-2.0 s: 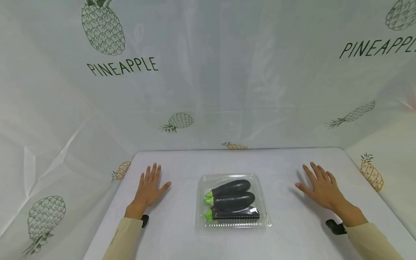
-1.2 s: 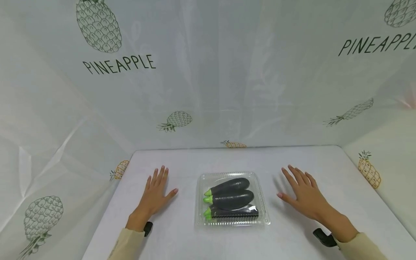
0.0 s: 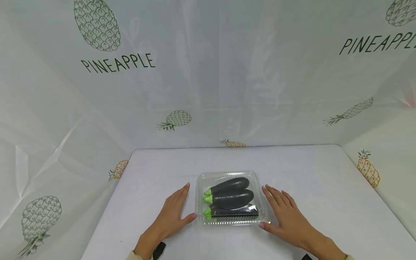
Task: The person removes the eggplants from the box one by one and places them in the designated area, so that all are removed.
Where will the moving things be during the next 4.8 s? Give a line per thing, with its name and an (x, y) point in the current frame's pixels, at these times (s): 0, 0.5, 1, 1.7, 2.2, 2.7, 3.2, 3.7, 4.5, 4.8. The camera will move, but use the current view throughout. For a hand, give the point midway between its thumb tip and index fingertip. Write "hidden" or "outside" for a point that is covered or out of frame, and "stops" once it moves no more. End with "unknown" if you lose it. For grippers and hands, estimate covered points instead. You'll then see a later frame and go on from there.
left hand: (193, 201) (203, 212) (204, 211) (205, 210) (205, 209) (204, 208) stops

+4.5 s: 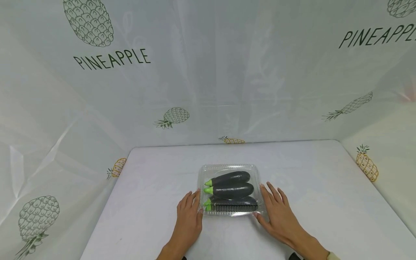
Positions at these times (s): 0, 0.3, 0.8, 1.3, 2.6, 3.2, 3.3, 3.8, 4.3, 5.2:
right hand: (260, 202) (262, 202) (265, 200) (265, 198) (267, 171) (264, 162) (263, 162) (259, 164) (258, 169) (255, 175)

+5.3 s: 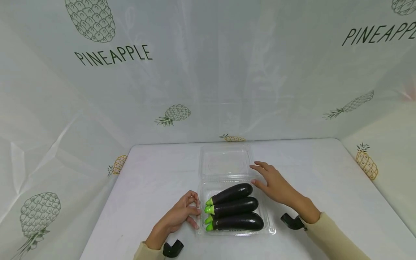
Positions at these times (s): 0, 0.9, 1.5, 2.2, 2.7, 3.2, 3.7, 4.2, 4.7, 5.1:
dark purple eggplant with green stem: (236, 222) (239, 216) (237, 217) (242, 217) (258, 191) (275, 163) (278, 157) (276, 157) stops
right hand: (253, 176) (251, 218) (253, 221) (258, 218) (273, 194) (290, 167) (291, 160) (289, 159) (286, 156) (285, 156)

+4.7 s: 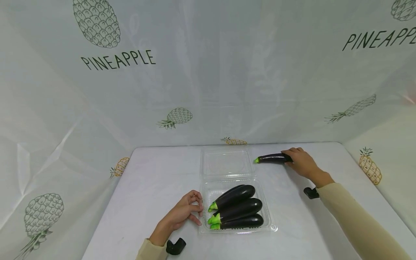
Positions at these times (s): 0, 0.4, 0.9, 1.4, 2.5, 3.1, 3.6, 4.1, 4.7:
dark purple eggplant with green stem: (239, 210) (239, 210) (239, 210) (239, 210) (238, 211) (244, 203) (272, 177) (287, 171) (281, 174)
right hand: (288, 159) (287, 160) (281, 166) (260, 190) (252, 212) (260, 203) (287, 181) (302, 176) (295, 176)

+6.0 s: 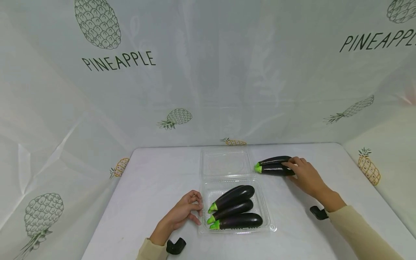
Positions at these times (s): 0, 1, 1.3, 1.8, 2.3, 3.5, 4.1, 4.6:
dark purple eggplant with green stem: (276, 170) (279, 186) stops
dark purple eggplant with green stem: (233, 197) (233, 197) (233, 198) (231, 199) (237, 189) (290, 187) (290, 192) (288, 197)
right hand: (289, 172) (247, 195) (246, 196) (243, 195) (252, 187) (306, 193) (306, 200) (304, 204)

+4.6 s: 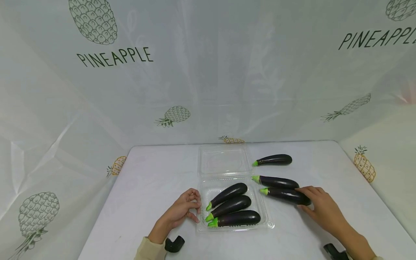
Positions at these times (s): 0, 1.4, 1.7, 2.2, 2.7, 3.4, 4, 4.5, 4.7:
dark purple eggplant with green stem: (286, 195) (278, 182) stops
right hand: (301, 201) (295, 186) (295, 188) (292, 190) (267, 198) (251, 221) (251, 221) (250, 219) (252, 215)

